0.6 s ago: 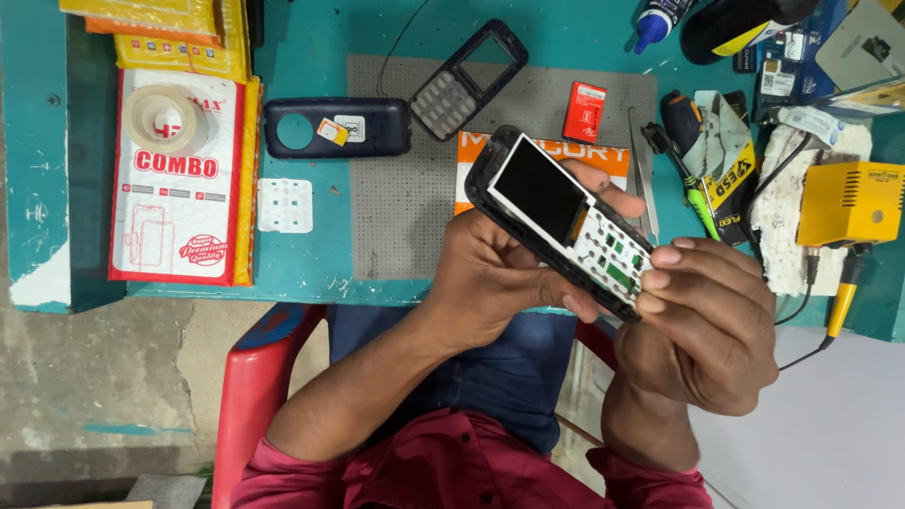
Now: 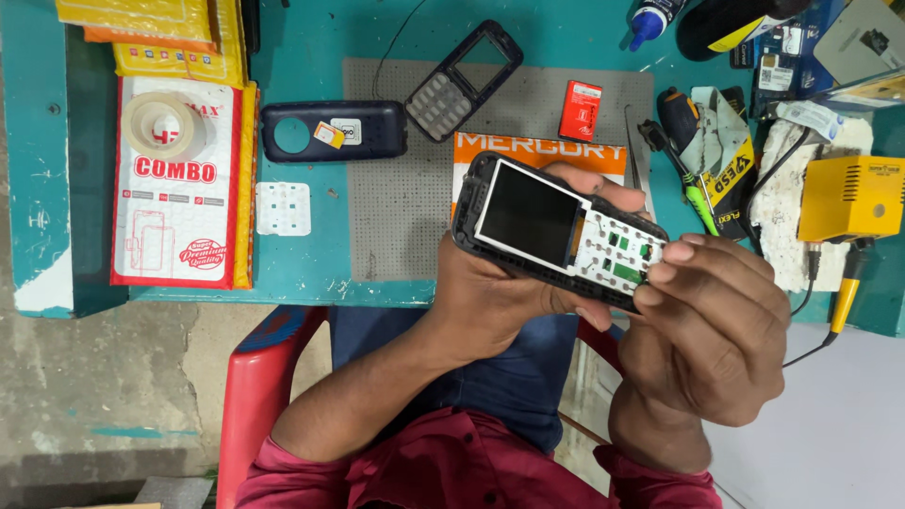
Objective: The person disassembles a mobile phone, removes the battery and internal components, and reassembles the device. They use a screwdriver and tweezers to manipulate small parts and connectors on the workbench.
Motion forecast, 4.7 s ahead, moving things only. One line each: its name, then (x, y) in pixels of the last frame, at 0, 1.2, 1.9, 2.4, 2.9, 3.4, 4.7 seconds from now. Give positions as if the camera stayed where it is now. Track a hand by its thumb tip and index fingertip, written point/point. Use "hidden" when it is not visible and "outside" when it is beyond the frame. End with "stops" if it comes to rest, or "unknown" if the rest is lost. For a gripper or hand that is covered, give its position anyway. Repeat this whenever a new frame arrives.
opened black mobile phone body with screen and circuit board: (560, 233) (569, 248) (565, 245) (608, 153) (618, 139) (618, 166) (551, 208)
left hand: (595, 298)/(586, 189) (591, 262)/(588, 229) (589, 250)/(585, 218) (590, 205)/(598, 181) (597, 196)/(608, 165) (595, 201)/(605, 172) (485, 171)/(559, 206)
right hand: (634, 273)/(654, 290) (620, 265)/(684, 278) (638, 236)/(665, 258) (650, 225)/(682, 193) (658, 229)/(692, 189) (653, 224)/(691, 211) (543, 271)/(568, 275)

